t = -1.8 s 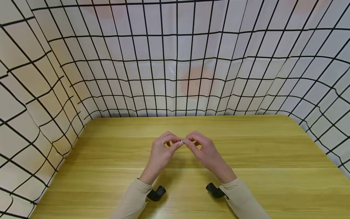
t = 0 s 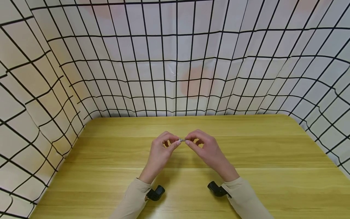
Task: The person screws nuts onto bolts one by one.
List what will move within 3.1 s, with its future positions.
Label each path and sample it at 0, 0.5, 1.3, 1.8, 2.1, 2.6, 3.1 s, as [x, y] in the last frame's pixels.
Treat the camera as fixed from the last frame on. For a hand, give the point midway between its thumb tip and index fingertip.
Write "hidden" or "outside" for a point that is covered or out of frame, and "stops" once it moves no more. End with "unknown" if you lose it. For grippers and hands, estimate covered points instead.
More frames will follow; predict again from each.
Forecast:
small metal bolt: [183, 141] [183, 142] [181, 143] [180, 149] [181, 151] stops
left hand: [188, 140] [187, 141] [186, 143] [185, 150] stops
right hand: [192, 141] [192, 142] [190, 143] [189, 149] stops

